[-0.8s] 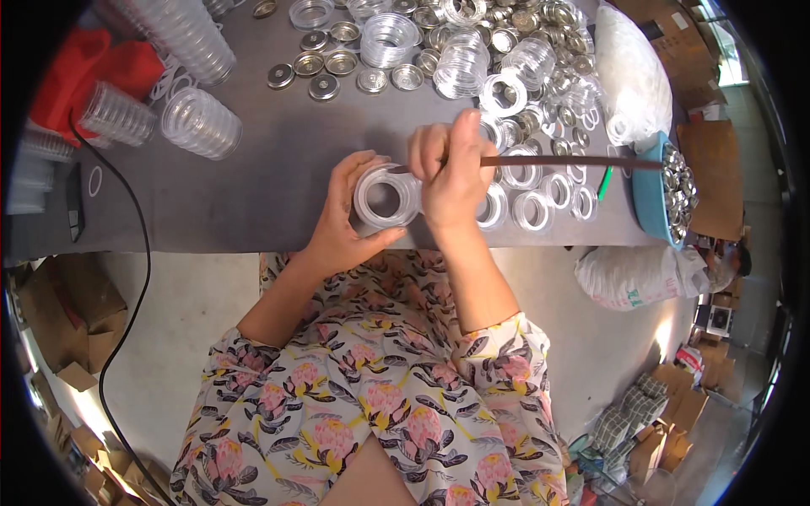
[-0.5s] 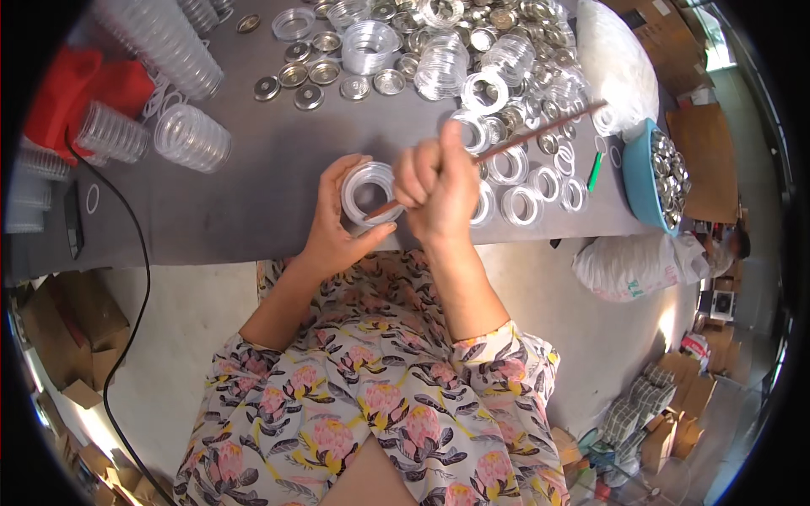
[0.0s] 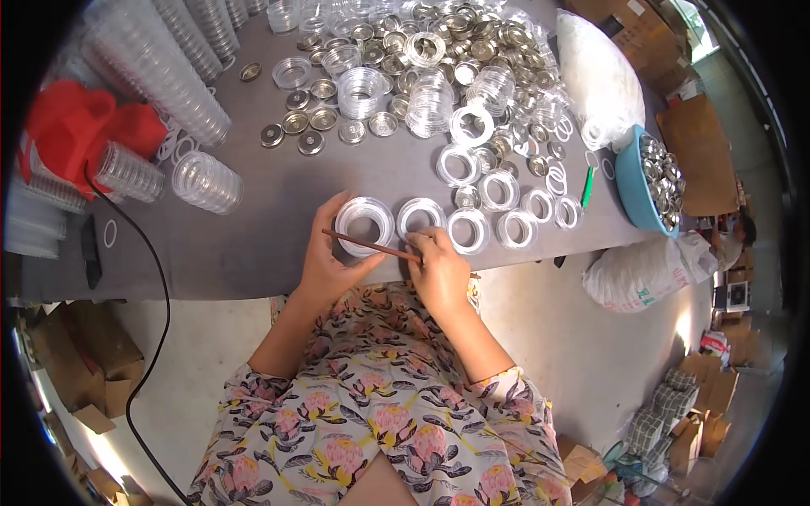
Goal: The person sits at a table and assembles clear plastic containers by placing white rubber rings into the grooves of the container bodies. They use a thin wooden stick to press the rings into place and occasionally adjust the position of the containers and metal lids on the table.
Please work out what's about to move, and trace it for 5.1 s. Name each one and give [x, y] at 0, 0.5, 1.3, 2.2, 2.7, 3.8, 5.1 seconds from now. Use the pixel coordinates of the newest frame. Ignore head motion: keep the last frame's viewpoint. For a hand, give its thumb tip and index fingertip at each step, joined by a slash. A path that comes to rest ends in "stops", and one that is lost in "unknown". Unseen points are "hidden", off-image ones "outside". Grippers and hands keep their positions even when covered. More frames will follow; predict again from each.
thin brown wooden stick: [377, 248] [351, 276] [459, 177] [470, 190] [477, 219] [477, 252] [486, 167]
clear plastic container body with white ring: [421, 219] [368, 222] [368, 223] [367, 223] [367, 224] [367, 222] hidden
clear plastic container body with white ring: [467, 230] [467, 230] [467, 230] [467, 230] [467, 230] [462, 230] [365, 215]
left hand: [381, 255]/[345, 195] [380, 266]/[353, 189] [388, 258]/[363, 188] [392, 258]/[351, 200] [392, 257]/[354, 194] [387, 252]/[345, 192] [386, 251]/[363, 178]
right hand: [411, 251]/[411, 239] [395, 260]/[377, 246] [448, 141]/[428, 201] [458, 157]/[429, 214] [465, 177]/[423, 230] [459, 224]/[467, 232] [469, 137]/[446, 207]

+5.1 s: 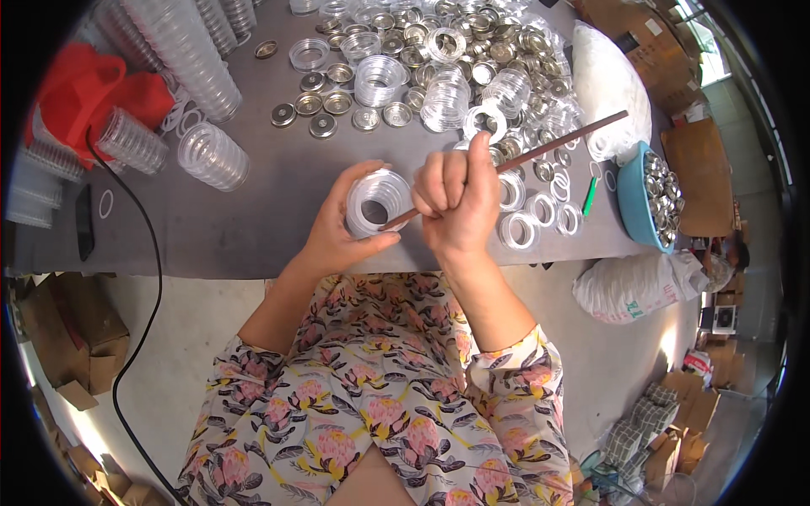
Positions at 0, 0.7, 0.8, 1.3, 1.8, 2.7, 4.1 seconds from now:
thin brown wooden stick: [506, 166] [534, 202] [539, 211] [512, 198] [490, 108] [508, 145] [440, 224]
stack of clear plastic container bodies: [376, 207] [377, 206] [377, 207] [376, 207] [378, 204] [376, 205] [359, 193]
clear plastic container body with white ring: [380, 201] [380, 200] [380, 201] [379, 201] [382, 198] [377, 200] [364, 178]
left hand: [394, 240]/[377, 164] [393, 236]/[365, 219] [393, 235]/[366, 218] [395, 233]/[367, 208] [405, 231]/[362, 163] [402, 228]/[353, 164] [371, 221]/[325, 162]
right hand: [492, 135]/[463, 200] [507, 153]/[462, 210] [515, 160]/[467, 214] [483, 145]/[435, 203] [448, 91]/[438, 167] [450, 124]/[431, 199] [418, 223]/[414, 204]

